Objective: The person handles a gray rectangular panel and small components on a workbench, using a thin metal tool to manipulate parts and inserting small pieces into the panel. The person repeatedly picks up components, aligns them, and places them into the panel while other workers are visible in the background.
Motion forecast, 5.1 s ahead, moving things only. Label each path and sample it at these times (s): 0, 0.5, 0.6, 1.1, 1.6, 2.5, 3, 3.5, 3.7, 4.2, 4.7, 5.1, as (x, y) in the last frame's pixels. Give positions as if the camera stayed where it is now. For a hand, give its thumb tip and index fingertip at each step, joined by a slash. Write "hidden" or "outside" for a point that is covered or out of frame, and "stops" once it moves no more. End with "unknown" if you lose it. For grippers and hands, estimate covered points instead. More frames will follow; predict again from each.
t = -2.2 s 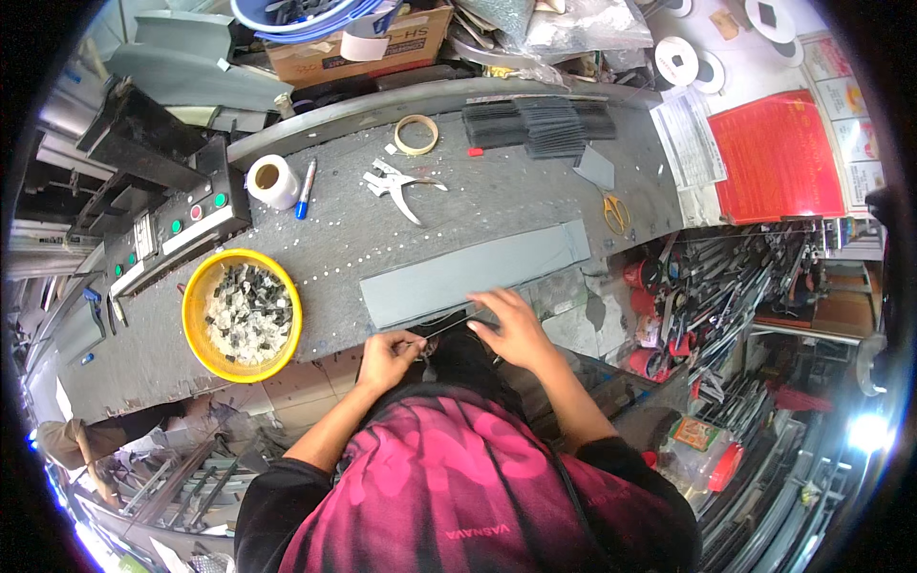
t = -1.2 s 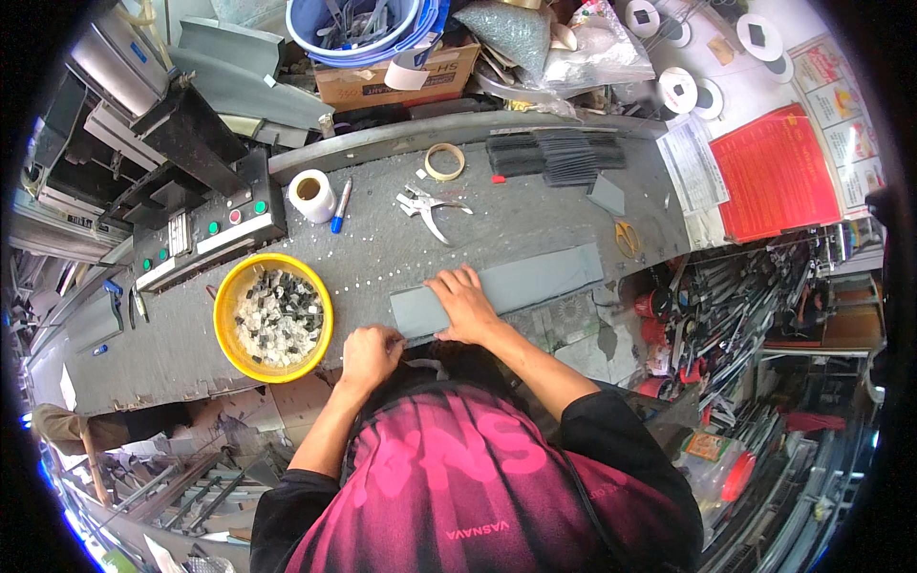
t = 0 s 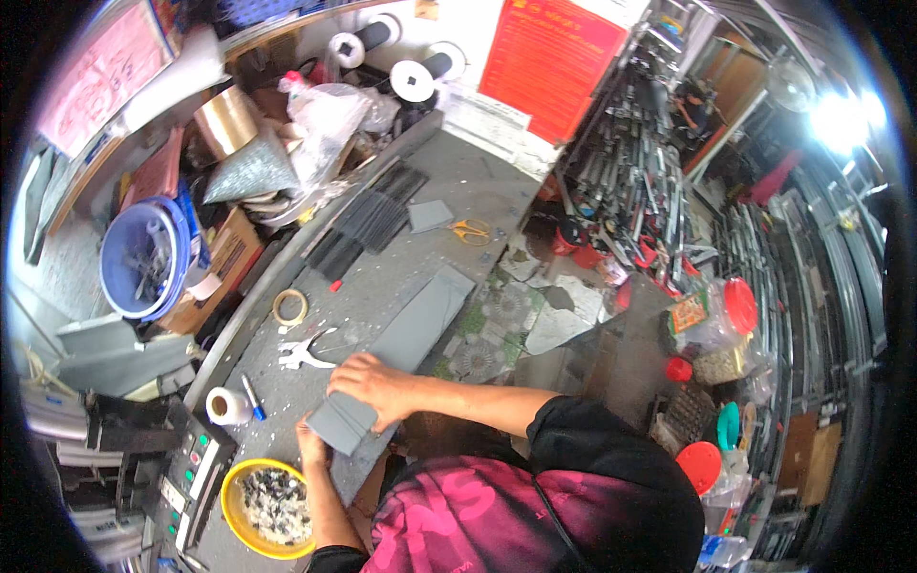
gray rectangular pleated panel: (398, 351) (406, 377) (397, 367) (397, 384) (400, 389) (334, 364) (325, 360) (334, 375) (351, 397) (331, 396) (328, 391) (371, 416)
left hand: (328, 415)/(327, 410) (343, 410)/(337, 407) (330, 401)/(337, 402) (340, 397)/(343, 403) (340, 402)/(341, 409) (372, 423)/(371, 426) (360, 423)/(362, 423) (346, 423)/(362, 428) (337, 437)/(328, 440) (337, 453)/(329, 452) (364, 453)/(364, 452) (339, 436)/(348, 432)
right hand: (375, 428)/(331, 390) (408, 441)/(357, 415) (396, 425)/(346, 392) (403, 437)/(351, 407) (413, 446)/(361, 419) (357, 394)/(318, 343) (351, 398)/(312, 343) (358, 409)/(315, 358) (367, 440)/(319, 406) (354, 429)/(314, 391) (342, 425)/(305, 381) (391, 450)/(339, 416)

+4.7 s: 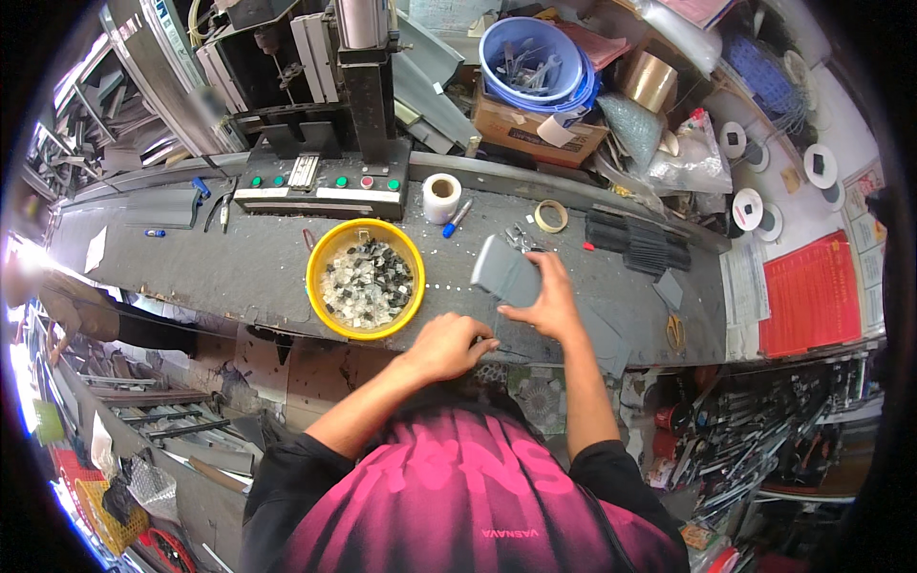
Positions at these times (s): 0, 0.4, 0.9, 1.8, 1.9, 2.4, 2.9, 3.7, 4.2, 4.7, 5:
gray rectangular pleated panel: (524, 285) (533, 335) (513, 363) (501, 317) (492, 317) (469, 336) (422, 380) (164, 314) (158, 261) stops
gray rectangular pleated panel: (162, 208) (162, 208) (162, 208) (162, 208) (162, 208) (162, 208) (162, 208) (162, 208) (162, 208) (158, 212) (144, 221)
left hand: (492, 344)/(486, 343) (484, 315)/(490, 321) (491, 313)/(487, 312) (480, 340)/(480, 332) (473, 341)/(470, 331) (458, 337)/(459, 338) (339, 410)/(337, 397) (223, 385)/(246, 368) (280, 423)/(299, 419) (300, 428)/(309, 426) (256, 397)/(270, 392)
right hand: (504, 312)/(527, 261) (511, 366)/(522, 306) (505, 394)/(503, 336) (500, 347)/(512, 292) (494, 349)/(504, 296) (472, 378)/(473, 309) (528, 393)/(484, 329) (194, 343)/(195, 296) (182, 241)/(191, 204) (196, 230)/(192, 186) (165, 220)/(178, 224)

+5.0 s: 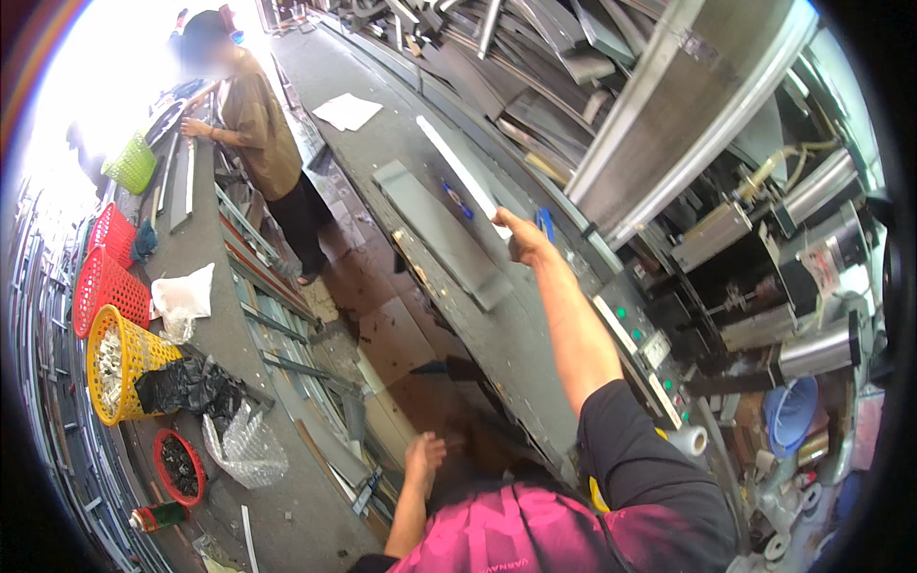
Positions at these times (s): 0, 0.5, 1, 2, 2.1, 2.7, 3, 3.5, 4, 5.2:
gray rectangular pleated panel: (467, 183) (459, 327) (499, 445) outside outside (701, 553) (704, 526) (722, 527) (651, 543) (674, 564)
left hand: (425, 434)/(433, 434) (413, 344)/(443, 323) (449, 429)/(489, 377) outside outside (719, 558)/(728, 548) (712, 535)/(712, 502) (714, 532)/(711, 518) (614, 572)/(619, 554) outside
right hand: (495, 216)/(495, 228) (508, 429)/(489, 394) (569, 530)/(570, 467) (687, 544)/(669, 512) (670, 550)/(655, 517) (679, 567)/(684, 553) (672, 569)/(675, 553) outside/(658, 568) outside/(666, 556) outside

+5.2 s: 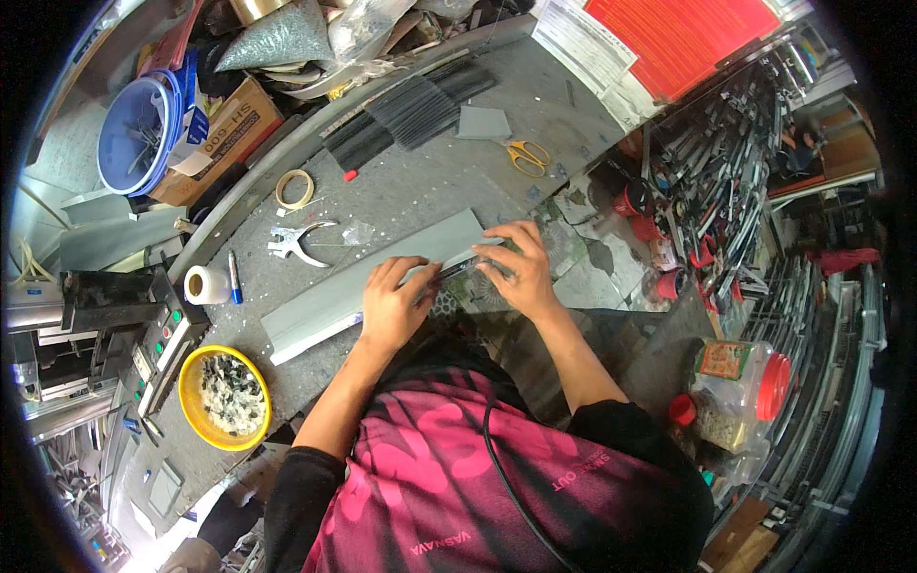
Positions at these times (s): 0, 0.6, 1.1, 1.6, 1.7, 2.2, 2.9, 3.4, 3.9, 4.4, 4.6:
gray rectangular pleated panel: (375, 286) (388, 285) (386, 281) (387, 281) (388, 281) (379, 287) (370, 286) (325, 212) (358, 285) (362, 277) (365, 275)
left hand: (430, 293)/(435, 266) (429, 307)/(446, 288) (434, 311)/(447, 297) (438, 303)/(449, 287) (438, 302)/(449, 285) (438, 300)/(441, 281) (385, 311)/(358, 256) (348, 266)/(326, 222) (386, 309)/(353, 264) (390, 296)/(358, 254) (392, 302)/(360, 258)
right hand: (482, 266)/(479, 248) (486, 281)/(489, 266) (495, 277)/(491, 263) (495, 277)/(490, 261) (492, 279)/(489, 260) (478, 285)/(478, 270) (475, 270)/(492, 242) (435, 285)/(443, 269) (463, 273)/(467, 266) (464, 205)/(464, 200) (458, 201)/(456, 195)

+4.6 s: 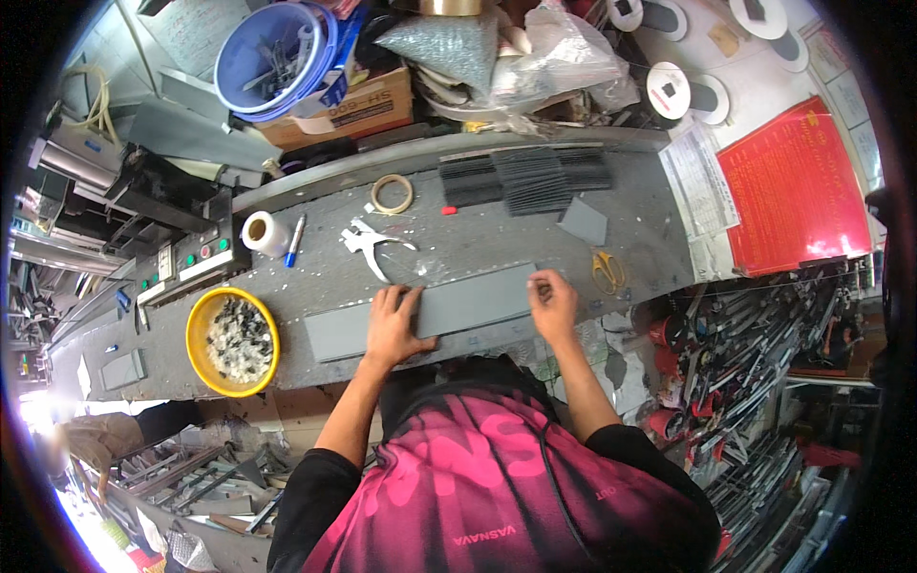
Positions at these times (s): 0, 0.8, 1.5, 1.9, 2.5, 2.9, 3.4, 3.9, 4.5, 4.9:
thin metal needle: hidden hidden (508, 237) (496, 250) (457, 310) (458, 282) (469, 280) (504, 288) (522, 323) (506, 319)
thin metal needle: hidden hidden hidden hidden (364, 301) (334, 326) (226, 373) hidden hidden hidden
left hand: (430, 341)/(422, 289) (433, 349)/(421, 298) (430, 346)/(420, 295) (433, 337)/(415, 291) (353, 296)/(369, 285) (320, 325)/(334, 305) (212, 370)/(218, 355) (399, 337)/(373, 295) (471, 315)/(465, 270) (465, 310)/(454, 268)
right hand: (532, 283)/(533, 278) (451, 265)/(445, 254) (500, 235)/(503, 226) (491, 242)/(492, 238) (452, 292)/(447, 299) (462, 288)/(456, 290) (477, 288)/(467, 288) (509, 295)/(505, 298) (523, 331)/(521, 333) (514, 331)/(515, 327)

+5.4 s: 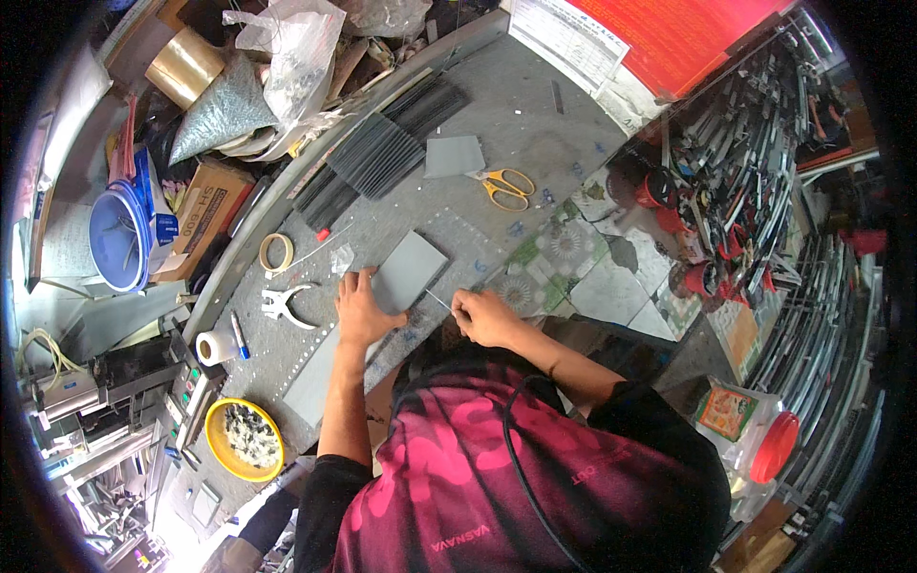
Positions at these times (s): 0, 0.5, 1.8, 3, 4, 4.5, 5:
gray rectangular pleated panel: (361, 322) (359, 321) (366, 310) (345, 306) (376, 314) (408, 372) (413, 368)
thin metal needle: (444, 305) (439, 306) (423, 310) (403, 311) (440, 316) (522, 310) (492, 301)
left hand: (403, 314)/(372, 271) (409, 305)/(373, 268) (388, 307)/(361, 267) (369, 309)/(328, 261) (396, 320)/(376, 265) (448, 359)/(437, 320) (450, 364)/(433, 330)
right hand: (455, 316)/(458, 309) (448, 320)/(453, 313) (435, 321)/(436, 316) (426, 326)/(422, 322) (464, 333)/(456, 329) (572, 327)/(533, 330) (503, 301)/(489, 314)

